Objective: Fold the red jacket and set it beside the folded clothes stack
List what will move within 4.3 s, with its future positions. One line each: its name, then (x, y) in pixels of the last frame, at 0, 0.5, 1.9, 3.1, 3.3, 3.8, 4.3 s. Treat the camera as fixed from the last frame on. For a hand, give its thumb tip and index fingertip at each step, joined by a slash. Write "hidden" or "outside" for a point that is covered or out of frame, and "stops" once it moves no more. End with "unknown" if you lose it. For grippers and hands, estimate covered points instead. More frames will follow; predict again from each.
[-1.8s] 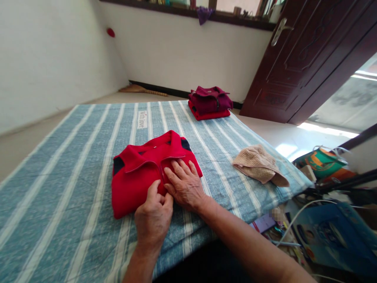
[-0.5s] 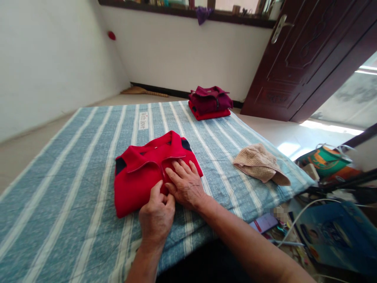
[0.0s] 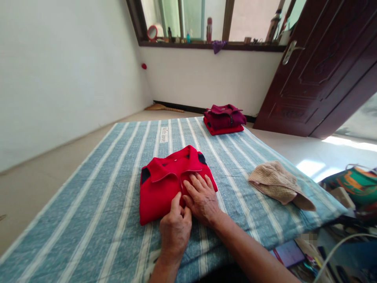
left hand: (184, 205)/(181, 193) (182, 206)/(181, 194) (180, 207)/(180, 197) (181, 223)/(186, 213) stops

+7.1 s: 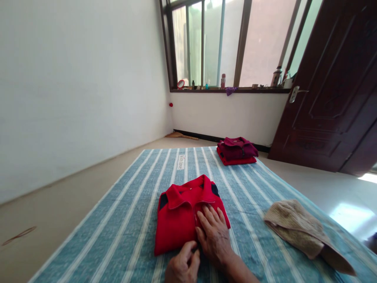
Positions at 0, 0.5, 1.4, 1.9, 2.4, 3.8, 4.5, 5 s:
red zip jacket with dark shoulder patches: (191, 214) (191, 214) (192, 214) (191, 204) (212, 181) (255, 169) stops
left hand: (196, 250)/(200, 247) (179, 240)/(176, 239) (166, 208)/(164, 215) (165, 209)/(162, 207) unknown
right hand: (200, 226)/(197, 213) (200, 226)/(197, 214) (218, 198)/(220, 204) (214, 198)/(218, 202) (231, 173)/(233, 175) (267, 165)/(268, 167) (269, 168)/(270, 170) (269, 167)/(270, 169)

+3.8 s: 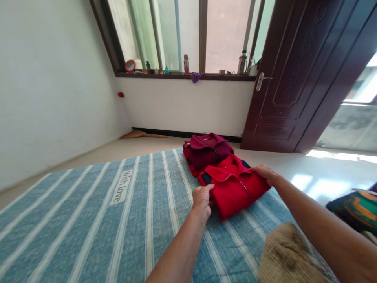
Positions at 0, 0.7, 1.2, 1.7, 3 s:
red zip jacket with dark shoulder patches: (236, 185) (238, 187) (239, 188) (238, 189) (236, 218)
right hand: (247, 171)/(248, 173) (250, 174)/(252, 176) (251, 174)/(252, 176) (241, 166)/(242, 160) outside

